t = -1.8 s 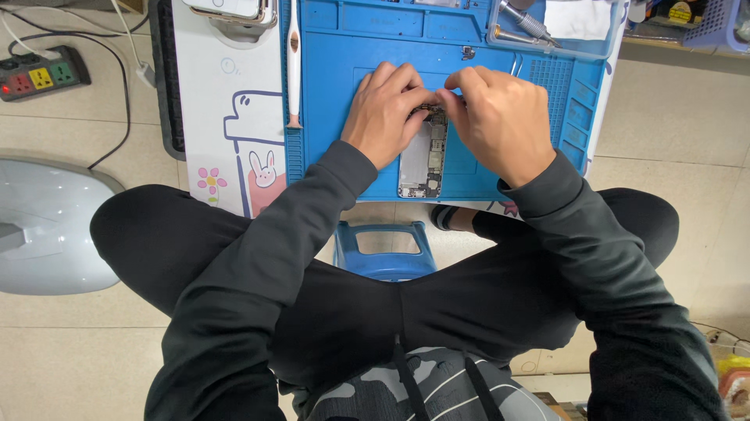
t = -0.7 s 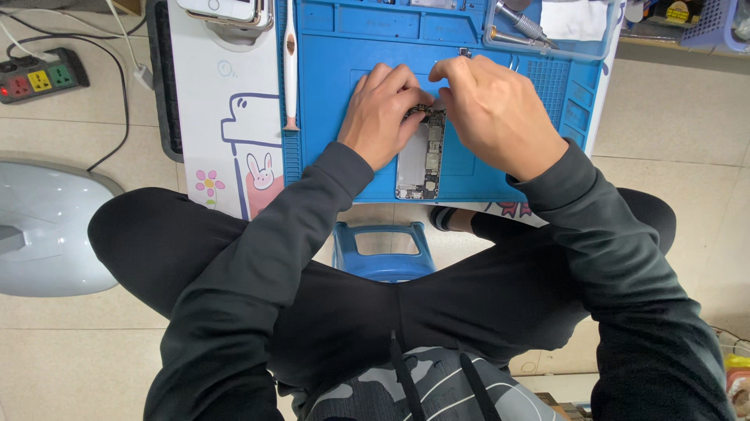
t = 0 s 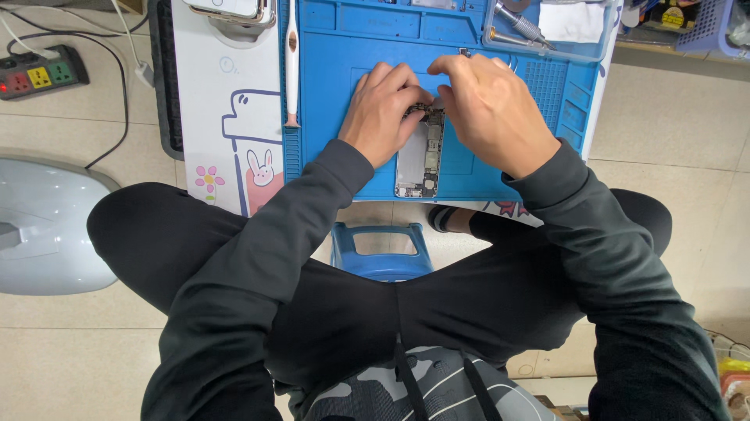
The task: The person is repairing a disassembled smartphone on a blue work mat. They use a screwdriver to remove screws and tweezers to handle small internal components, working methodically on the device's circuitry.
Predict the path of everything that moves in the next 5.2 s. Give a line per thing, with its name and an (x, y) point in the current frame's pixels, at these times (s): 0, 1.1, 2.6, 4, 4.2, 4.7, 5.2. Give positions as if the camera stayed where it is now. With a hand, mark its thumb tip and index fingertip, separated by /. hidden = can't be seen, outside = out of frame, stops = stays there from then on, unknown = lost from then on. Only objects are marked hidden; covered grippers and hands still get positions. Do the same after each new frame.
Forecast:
right hand: (448, 84)/(439, 70) (450, 96)/(438, 106) (435, 94)/(446, 100) (442, 99)/(446, 94) (443, 106)/(440, 97) (445, 93)/(439, 98) (433, 99)/(433, 90)

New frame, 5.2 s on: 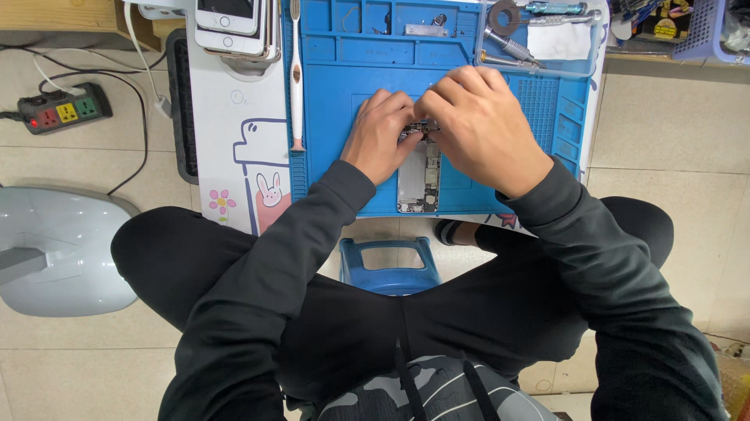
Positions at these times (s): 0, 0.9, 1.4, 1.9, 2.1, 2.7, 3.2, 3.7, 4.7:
silver precision screwdriver: hidden hidden (488, 111) (494, 109) (480, 108) (459, 116) (451, 108) hidden hidden
right hand: (428, 119)/(427, 112) (428, 120)/(440, 116) (466, 109)/(485, 97) (469, 107)/(473, 109) (452, 106)/(458, 108) (437, 117)/(441, 113) (424, 118)/(444, 94) (435, 89)/(430, 92) (441, 103)/(429, 97)

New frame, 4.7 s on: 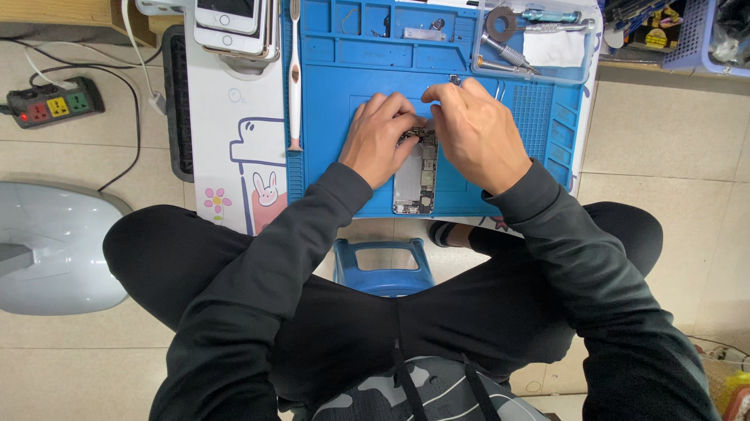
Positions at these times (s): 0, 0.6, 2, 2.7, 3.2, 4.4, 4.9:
silver precision screwdriver: hidden hidden hidden (427, 127) hidden (543, 79) (549, 51)
right hand: (440, 107)/(428, 101) (429, 116)/(426, 107) (426, 120)/(428, 117) (433, 136)/(428, 120) (416, 114)/(444, 121) (517, 65)/(528, 67) (539, 48)/(543, 42)

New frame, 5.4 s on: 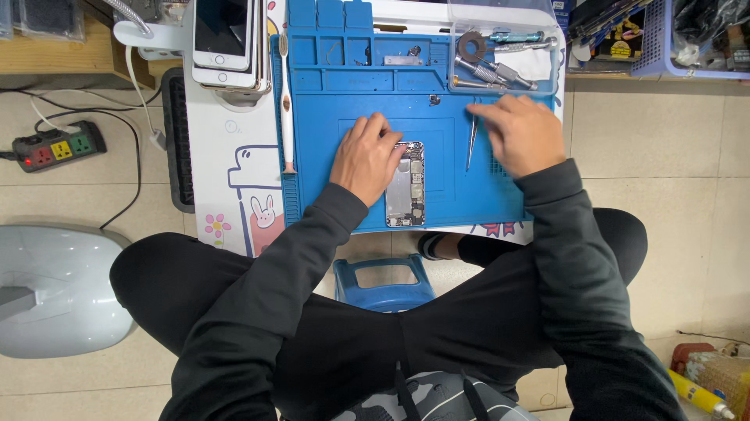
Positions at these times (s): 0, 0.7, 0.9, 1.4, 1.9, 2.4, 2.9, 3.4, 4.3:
opened smartphone chassis: (405, 184) (405, 176) (422, 156) (431, 158) stops
metal tweezers: (472, 137) (506, 125) (513, 124) (523, 115) (440, 145) (424, 158) (416, 165) stops
left hand: (402, 148)/(397, 140) (381, 135)/(390, 123) (378, 142)/(383, 120) (407, 176)/(390, 134) (400, 190)/(395, 137) (387, 144)/(389, 137) stops
right hand: (493, 122)/(474, 112) (497, 133)/(500, 129) (497, 134)/(500, 131) (501, 125)/(502, 122) (418, 151)/(415, 151) (409, 158)/(406, 154) (405, 163)/(400, 160) (410, 162)/(403, 160) (411, 161)/(403, 157)

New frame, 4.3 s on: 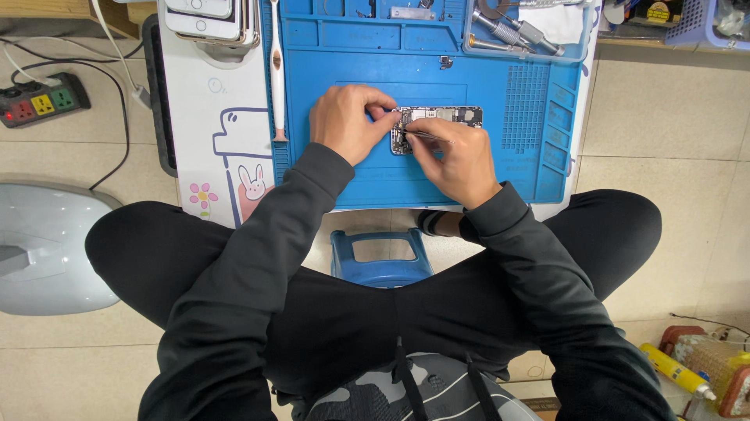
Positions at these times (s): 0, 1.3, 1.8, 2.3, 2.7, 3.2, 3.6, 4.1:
opened smartphone chassis: (436, 130) (437, 132) (435, 151) (435, 155) (481, 165) stops
metal tweezers: (422, 134) hidden (543, 95) stops
left hand: (392, 116)/(393, 106) (394, 117)/(393, 107) (394, 134)/(394, 111) (392, 130)/(397, 117) (398, 129)/(398, 105) (394, 155)/(393, 136) (380, 159)/(380, 156) (340, 161)/(331, 153)
right hand: (416, 132)/(406, 128) (482, 116)/(483, 100) (434, 173)/(456, 128) (549, 40)/(557, 29) (537, 67)/(548, 45) (670, 128)/(670, 142) (682, 111)/(643, 137) outside/(685, 133)

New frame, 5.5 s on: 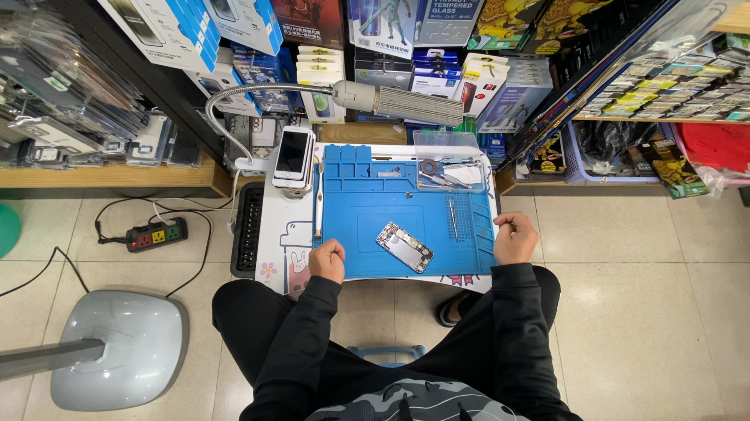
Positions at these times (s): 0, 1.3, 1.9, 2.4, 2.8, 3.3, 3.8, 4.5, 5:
opened smartphone chassis: (404, 247) (404, 247) (404, 247) (400, 242) (391, 238) (386, 246) stops
silver precision screwdriver: (455, 180) (465, 176) (443, 229) (438, 217) (433, 212) (428, 213) (404, 211) (401, 214) (396, 218)
left hand: (330, 250)/(340, 261) (393, 246)/(393, 236) (383, 235)/(388, 227) (414, 272)/(412, 252) (403, 271)/(406, 265) (390, 276)/(389, 271) (394, 251)/(385, 229) stops
right hand: (514, 223)/(496, 223) (464, 181)/(468, 174) (438, 231)/(438, 225) (434, 221)/(435, 219) (429, 216)/(431, 215) (419, 217)/(422, 214) (394, 212)/(395, 210) (392, 216)/(391, 212) (389, 217)/(387, 208)

